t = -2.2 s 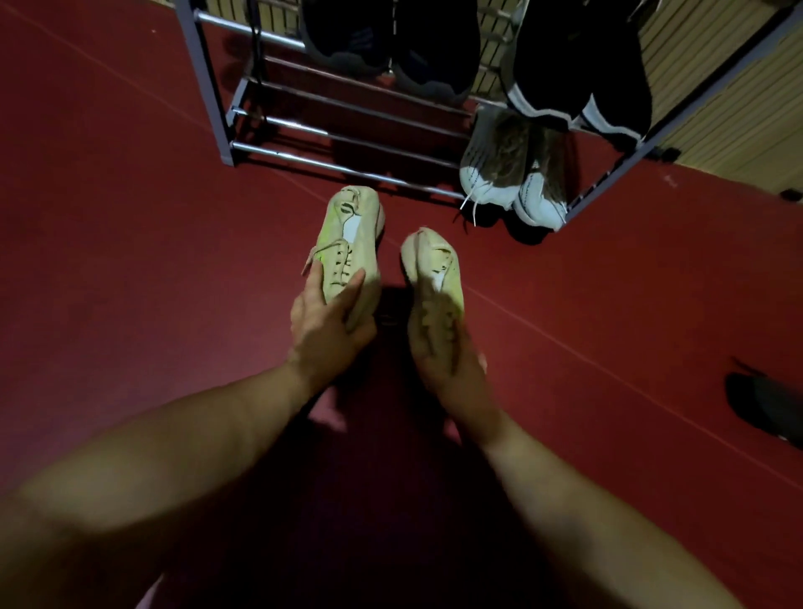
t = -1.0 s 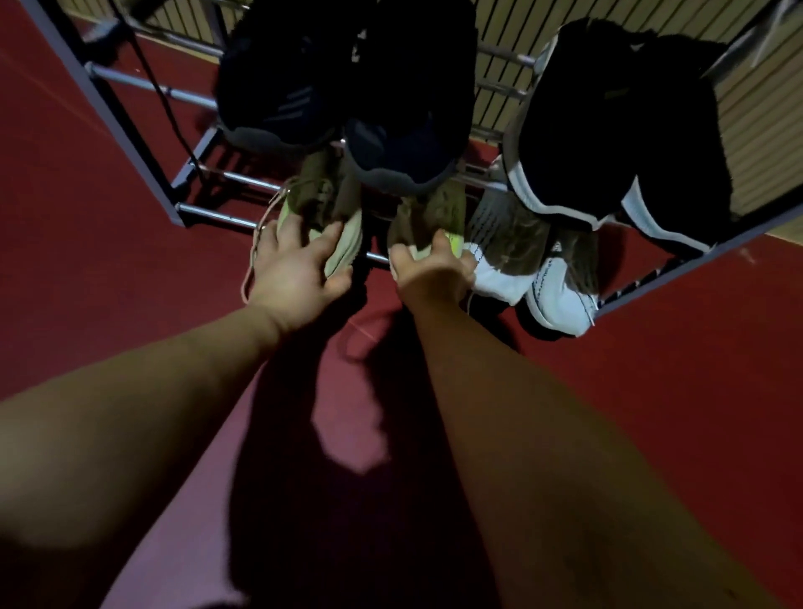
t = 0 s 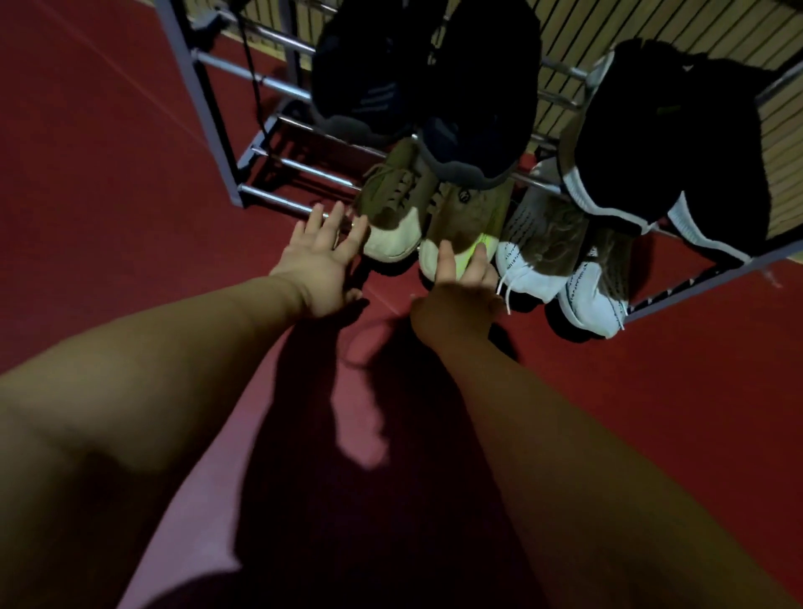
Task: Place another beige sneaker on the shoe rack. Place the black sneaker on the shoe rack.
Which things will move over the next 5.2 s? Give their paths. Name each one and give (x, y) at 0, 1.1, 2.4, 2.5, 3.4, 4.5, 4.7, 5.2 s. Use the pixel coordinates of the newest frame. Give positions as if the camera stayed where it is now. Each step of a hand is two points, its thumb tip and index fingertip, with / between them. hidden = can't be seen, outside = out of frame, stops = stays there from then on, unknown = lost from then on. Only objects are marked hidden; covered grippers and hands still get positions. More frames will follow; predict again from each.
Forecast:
black sneaker with gray pattern: hidden outside (384, 399) (386, 384) (382, 361) stops
black sneaker with gray pattern: outside outside outside outside outside outside outside (591, 494)
left hand: (362, 291)/(362, 211) outside (399, 395)/(402, 322) (393, 367)/(392, 296) (558, 486)/(563, 408) (659, 564)/(662, 478) (602, 550)/(620, 462) (399, 438)/(398, 335)
right hand: (418, 294)/(446, 238) (34, 404)/(47, 320) (499, 477)/(546, 425) (492, 467)/(538, 414) (643, 482)/(680, 430) (784, 573)/(770, 493) (715, 555)/(709, 458) (504, 497)/(491, 399)

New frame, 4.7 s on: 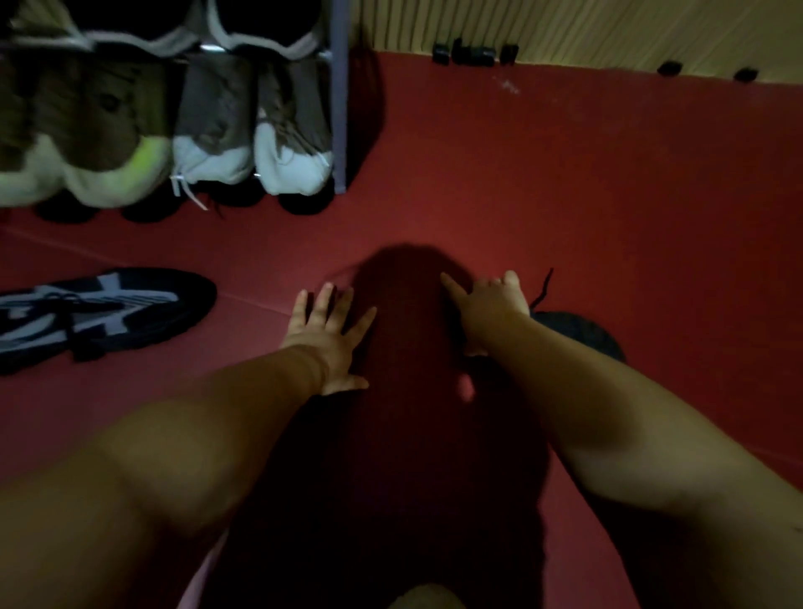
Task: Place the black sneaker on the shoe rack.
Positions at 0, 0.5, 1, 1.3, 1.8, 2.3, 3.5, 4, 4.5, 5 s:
black sneaker with gray pattern: (90, 316) (90, 316) (90, 316) (90, 316) (90, 316) (100, 303) (39, 299) (73, 294) outside outside
black sneaker with gray pattern: (552, 334) (291, 337) (112, 416) (88, 434) outside (0, 438) outside outside outside outside
left hand: (369, 382)/(372, 304) (83, 370)/(40, 273) outside outside outside outside (18, 403)/outside outside outside outside
right hand: (466, 343)/(443, 266) (245, 378)/(205, 298) (87, 482)/(17, 389) (113, 461)/(76, 379) outside (98, 368)/(129, 304) (33, 390)/(60, 308) (84, 389)/(105, 306) outside/(55, 318) outside

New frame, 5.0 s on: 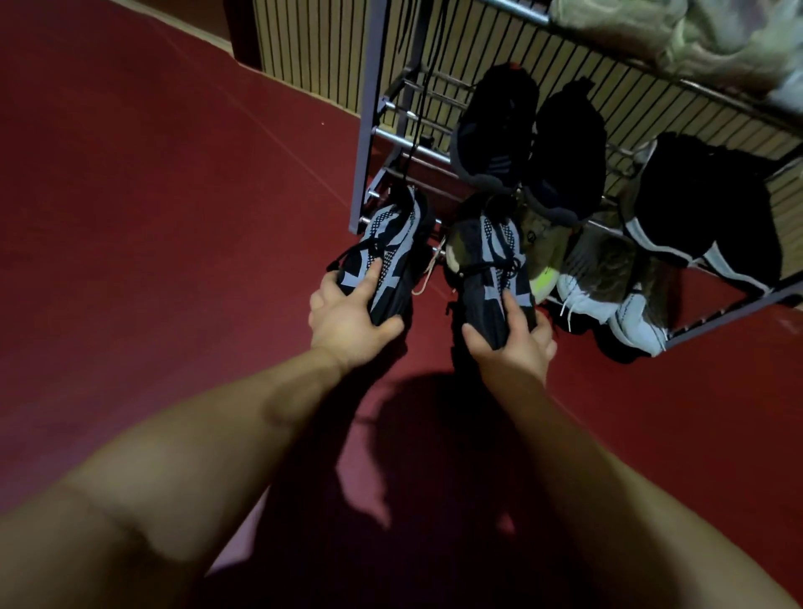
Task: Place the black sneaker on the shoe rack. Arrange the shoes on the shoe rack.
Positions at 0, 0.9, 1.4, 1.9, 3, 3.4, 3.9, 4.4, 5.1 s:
black sneaker with gray pattern: (494, 270) (441, 218) (442, 214) (439, 203) stops
black sneaker with gray pattern: (386, 255) (395, 198) (400, 193) (406, 186) stops
left hand: (400, 313)/(377, 255) (398, 239)/(401, 205) (395, 235)/(399, 205) (326, 166)/(311, 131) outside outside outside outside outside
right hand: (467, 323)/(505, 288) (418, 248)/(444, 222) (421, 232)/(443, 219) (410, 237)/(438, 195) outside outside outside outside outside

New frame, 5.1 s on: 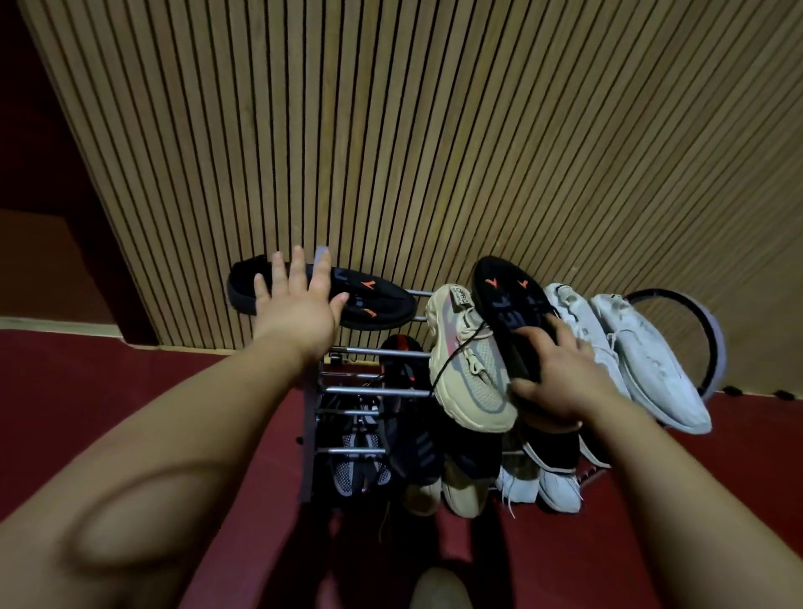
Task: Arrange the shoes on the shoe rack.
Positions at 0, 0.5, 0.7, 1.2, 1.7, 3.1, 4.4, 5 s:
black sneaker with orange marks: (524, 339) (512, 311) (512, 311) (512, 311) (561, 342) (588, 350) (464, 352) (486, 365)
black sneaker with orange marks: (326, 295) (310, 287) (319, 289) (447, 302) (471, 324) (384, 332) (378, 340) (384, 343)
left hand: (340, 287)/(321, 241) (341, 288)/(322, 245) (347, 291)/(328, 246) (351, 292)/(324, 248) (459, 370)/(434, 296) (389, 379)/(372, 325) (384, 398)/(363, 340) (382, 402)/(362, 344)
right hand: (510, 383)/(519, 328) (346, 322)/(364, 261) (350, 324)/(363, 260) (492, 324)/(476, 238) (496, 364)/(514, 286) (516, 407)/(527, 335) (391, 398)/(410, 349) (393, 407)/(413, 338)

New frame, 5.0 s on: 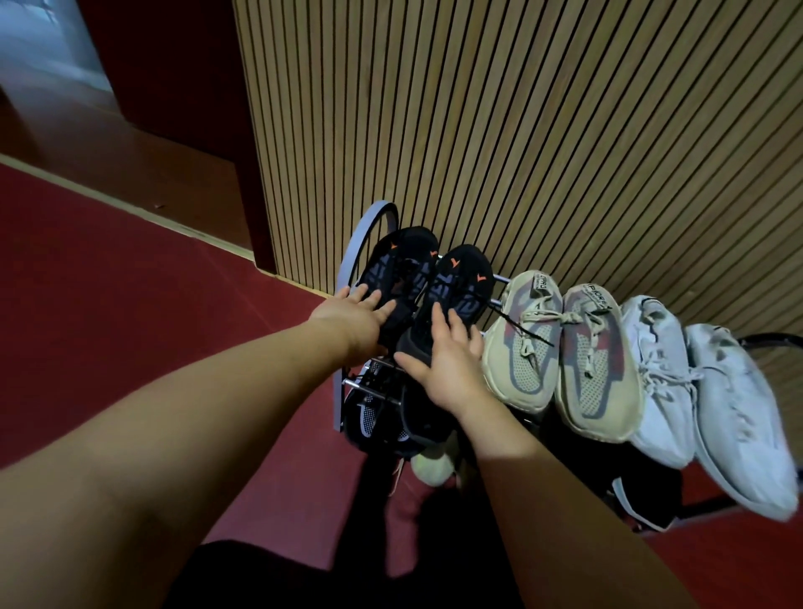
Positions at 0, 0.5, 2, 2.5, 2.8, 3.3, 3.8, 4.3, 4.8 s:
black sneaker with orange marks: (449, 308) (458, 312) (465, 318) stops
cream sneaker with gray and pink panels: (598, 362) (598, 362) (614, 355) (548, 311) (519, 339) (518, 310) (509, 320) (486, 261) (437, 285)
cream sneaker with gray and pink panels: (523, 340) (523, 340) (523, 340) (523, 340) (523, 340) (523, 340) (523, 340) (523, 340) (546, 347)
left hand: (391, 344)/(393, 291) (405, 316)/(388, 295) (472, 346)/(451, 297) (471, 337)/(436, 250) (452, 367)/(429, 277) (453, 336)/(437, 217) (483, 332)/(481, 243) (471, 296)/(447, 228) (453, 316)/(451, 263)
right hand: (395, 349)/(439, 298) (418, 366)/(472, 311) (592, 376)/(658, 319) (537, 383)/(577, 290) (508, 385)/(531, 306) (523, 345)/(530, 254) (527, 347)/(511, 291) (577, 317)/(622, 287) (537, 410)/(564, 336)

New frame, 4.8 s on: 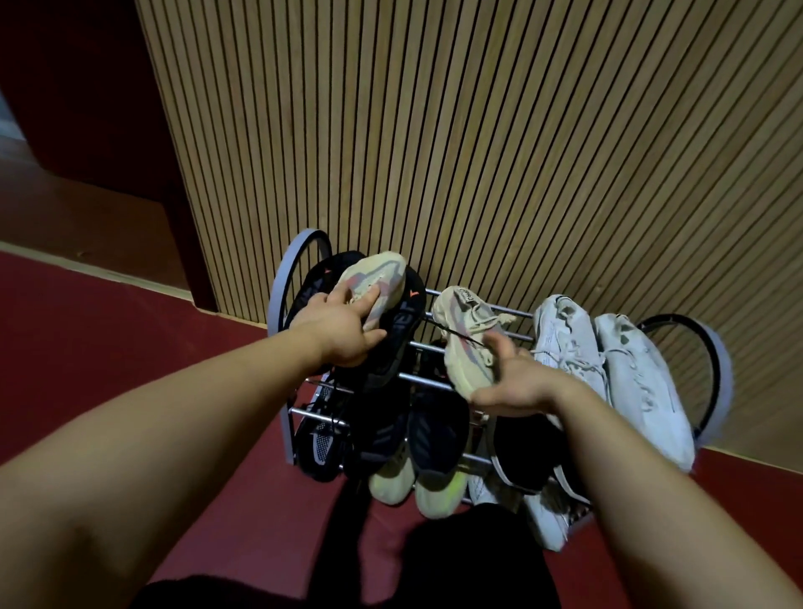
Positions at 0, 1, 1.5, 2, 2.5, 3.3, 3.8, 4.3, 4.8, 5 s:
cream sneaker with gray and pink panels: (366, 299) (365, 296) (365, 295) (367, 294) (434, 281) (452, 328) (457, 331) (456, 333) (455, 328) (454, 326)
cream sneaker with gray and pink panels: (472, 345) (462, 353) (466, 350) (485, 340) (508, 344) (517, 337) (517, 334) (512, 336) stops
left hand: (384, 326)/(378, 278) (384, 330)/(376, 281) (383, 330)/(376, 281) (382, 329)/(377, 282) (449, 315)/(442, 268) (477, 372)/(466, 330) (473, 364)/(470, 323) (443, 396)/(456, 320) (491, 330)/(475, 297) (488, 349)/(485, 317)
right hand: (469, 405)/(490, 335) (478, 394)/(463, 307) (491, 362)/(437, 345) (457, 382)/(461, 334) (471, 393)/(488, 335) (486, 378)/(504, 342) (485, 381)/(502, 344) (477, 379)/(490, 341) (479, 379)/(481, 343) (507, 371)/(504, 338)

